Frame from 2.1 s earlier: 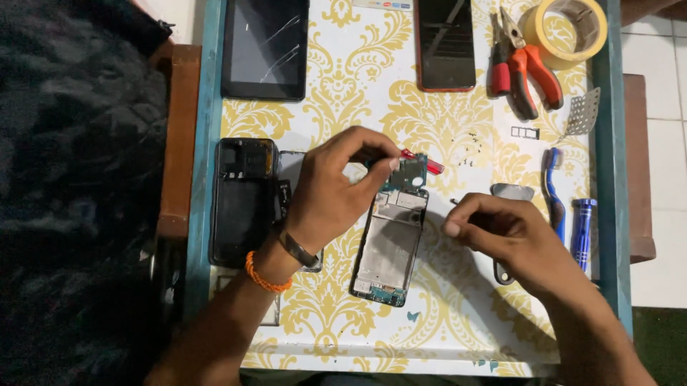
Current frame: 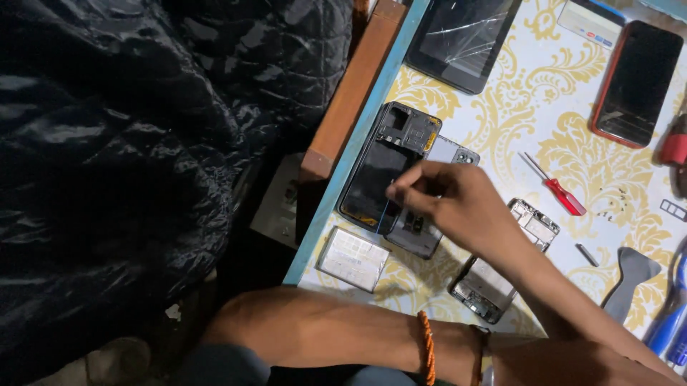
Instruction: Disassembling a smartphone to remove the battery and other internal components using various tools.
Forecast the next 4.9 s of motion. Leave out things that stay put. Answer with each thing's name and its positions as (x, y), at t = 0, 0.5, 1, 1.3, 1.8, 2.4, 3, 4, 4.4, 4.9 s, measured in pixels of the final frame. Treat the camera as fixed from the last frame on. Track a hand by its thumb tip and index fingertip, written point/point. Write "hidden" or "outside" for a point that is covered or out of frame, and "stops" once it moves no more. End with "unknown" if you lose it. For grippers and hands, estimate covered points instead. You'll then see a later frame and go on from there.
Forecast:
teal motherboard with cameras: hidden hidden hidden hidden hidden (595, 249) (578, 230) (492, 123) (472, 124) (469, 125)
thin antenna cable: (384, 212) (414, 192) (430, 192) (428, 192) (421, 196) stops
right hand: (421, 173)/(423, 184) (438, 169)/(442, 178) (454, 171)/(461, 183) (447, 166)/(449, 177) (482, 163)/(486, 177) (642, 251)/(621, 233) (609, 240)/(609, 228) (632, 231)/(621, 225) (644, 235)/(629, 229) (632, 245)/(623, 235)

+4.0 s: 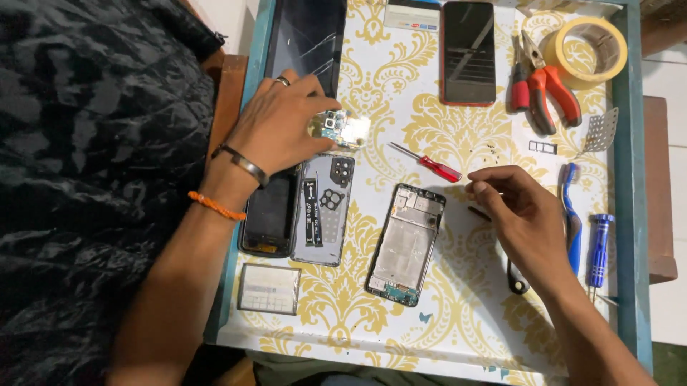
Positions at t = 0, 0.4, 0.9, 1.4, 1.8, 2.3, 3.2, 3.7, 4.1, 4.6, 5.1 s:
phone display and frame assembly: (406, 244) (406, 244) (406, 244) (406, 244) (406, 244) (406, 244) (406, 244) (406, 244) (406, 244) (409, 241) (421, 258)
small teal charging board: (398, 293) (398, 293) (398, 293) (398, 293) (398, 293) (398, 293) (393, 268) (399, 179) (369, 167) stops
left hand: (335, 146)/(342, 109) (329, 146)/(331, 115) (326, 147)/(329, 119) (391, 243)/(397, 210) (395, 301)/(398, 284) (411, 290)/(398, 294) (387, 279)/(385, 275) (389, 294)/(393, 281) (397, 293)/(396, 288) (410, 304)/(409, 285) (421, 297)/(390, 216)
right hand: (479, 184)/(473, 181) (485, 185)/(477, 183) (480, 197)/(470, 190) (456, 227)/(444, 219) (466, 218)/(454, 211) (466, 218)/(455, 208) (414, 262)/(406, 250) (417, 182)/(419, 183) (406, 157)/(402, 153) (446, 223)/(427, 216) (425, 274)/(422, 247)

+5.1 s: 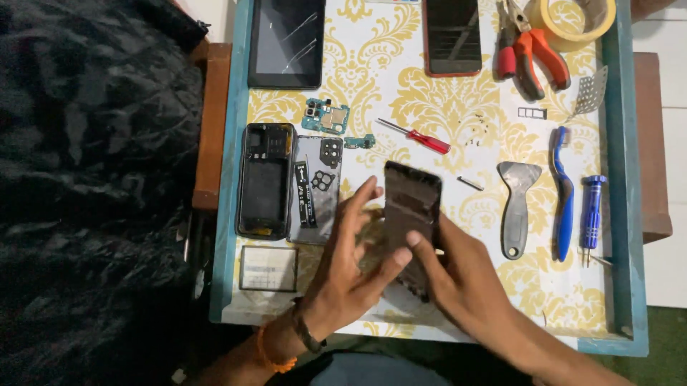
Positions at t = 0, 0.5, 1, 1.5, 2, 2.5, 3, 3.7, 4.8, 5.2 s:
phone display and frame assembly: (411, 227) (377, 233) (374, 239) (380, 243) (380, 243) (382, 243) (383, 248) (400, 249) (406, 249) (404, 233)
blue precision screwdriver: (591, 213) (591, 213) (591, 213) (591, 213) (589, 208) (624, 201) (636, 203) (633, 206) (634, 215) (443, 269)
left hand: (404, 257)/(374, 185) (360, 205)/(411, 196) (348, 201)/(409, 207) (373, 226)/(383, 210) (375, 227)/(379, 216) (358, 215)/(366, 199) (379, 228)/(377, 208) (374, 224)/(365, 199) (362, 218)/(375, 202) (362, 211)/(370, 222)
right hand: (412, 239)/(409, 215) (448, 258)/(441, 219) (570, 218)/(578, 209) (584, 219)/(595, 203) (582, 222)/(608, 201) (624, 209)/(645, 186) (636, 212)/(652, 185) (638, 214)/(656, 190) (639, 228)/(649, 205) (414, 276)/(428, 276)

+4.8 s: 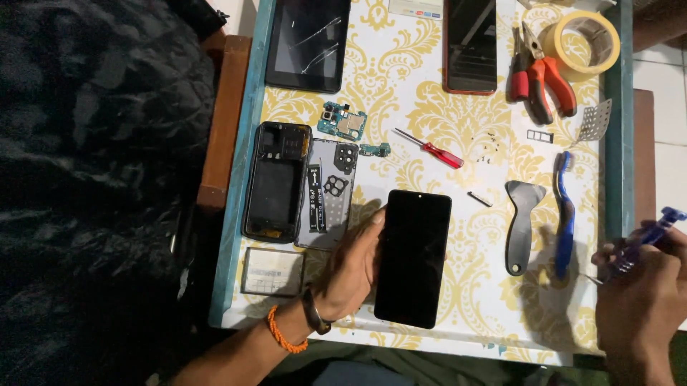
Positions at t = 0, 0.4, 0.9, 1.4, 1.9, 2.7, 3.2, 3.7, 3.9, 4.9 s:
phone display and frame assembly: (413, 258) (413, 242) (444, 236) (431, 245) (403, 253) (383, 271) (397, 279) stops
blue precision screwdriver: (642, 239) (457, 281) (482, 283) (473, 287) (469, 283) (471, 265) (486, 277) (487, 279) (485, 279) (480, 279)
left hand: (377, 225)/(387, 209) (378, 218)/(385, 230) (401, 229)/(401, 200) (393, 224)/(402, 225) (373, 211)/(444, 250) (405, 267)/(426, 207) (407, 273)/(441, 228) (419, 282)/(439, 233) (421, 281)/(440, 234) (420, 293)/(433, 256)
right hand: (639, 251)/(649, 229) (423, 286)/(436, 287) (446, 281)/(459, 286) (435, 288)/(452, 297) (462, 286)/(440, 290) (482, 284)/(477, 252) (483, 292)/(475, 261) (485, 296)/(474, 267) stops

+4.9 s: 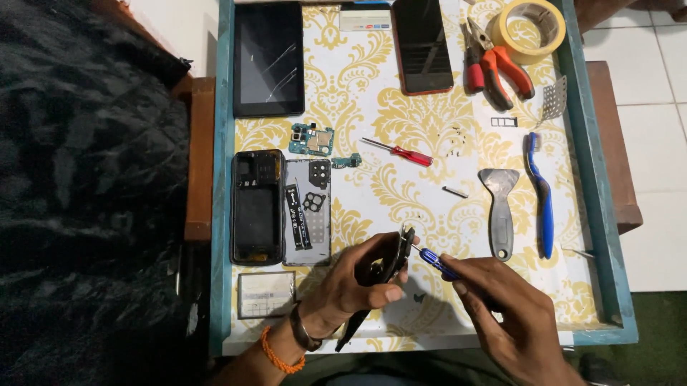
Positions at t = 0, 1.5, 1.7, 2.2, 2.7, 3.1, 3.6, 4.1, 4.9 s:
phone display and frame assembly: (380, 283) (390, 281) (390, 281) (392, 270) (395, 269) (396, 271) (397, 274) (395, 275) (372, 262)
blue precision screwdriver: (447, 269) (430, 265) (429, 264) (544, 215) (581, 222) (550, 258) stops
dark plastic scraper: (500, 212) (500, 212) (500, 212) (500, 212) (500, 212) (500, 212) (498, 215) (527, 225) (543, 238)
left hand: (398, 291)/(412, 253) (415, 311)/(410, 246) (414, 310)/(410, 244) (418, 308)/(400, 238) (422, 307)/(395, 232) (425, 306)/(402, 235) (426, 307)/(401, 233) (424, 313)/(400, 237) (393, 264)/(380, 216)
right hand: (461, 288)/(443, 260) (474, 288)/(456, 269) (474, 285)/(456, 266) (566, 242)/(557, 228) (581, 237)/(596, 241) (530, 231)/(537, 221) (504, 252)/(517, 224) (510, 246)/(521, 246) (548, 240)/(572, 210)

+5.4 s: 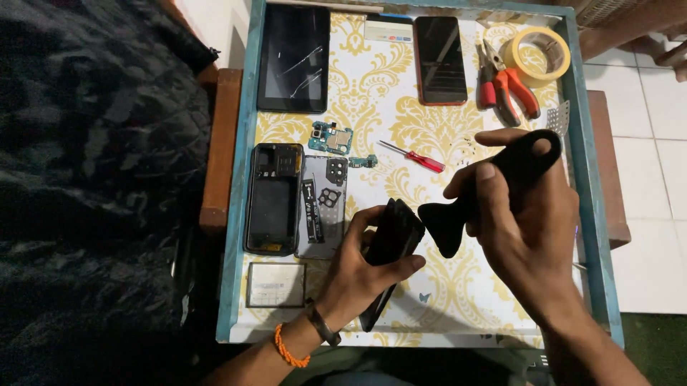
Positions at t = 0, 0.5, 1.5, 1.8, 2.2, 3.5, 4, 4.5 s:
phone display and frame assembly: (392, 257) (395, 274) (374, 262) (373, 265) (363, 246) (324, 215) (350, 229) (361, 241)
dark plastic scraper: (491, 190) (456, 193) (446, 197) (444, 212) (434, 232) (398, 306) (455, 262) (463, 244)
left hand: (418, 261)/(393, 217) (392, 228)/(407, 205) (353, 203)/(380, 175) (348, 205)/(374, 177) (334, 194)/(362, 169) (284, 168)/(304, 141) (316, 182)/(342, 158) (331, 190)/(360, 168)
right hand: (489, 161)/(487, 145) (449, 169)/(439, 155) (441, 164)/(423, 148) (439, 183)/(420, 163) (441, 205)/(421, 219) (399, 282)/(383, 300) (469, 231)/(443, 244) (475, 215)/(445, 229)

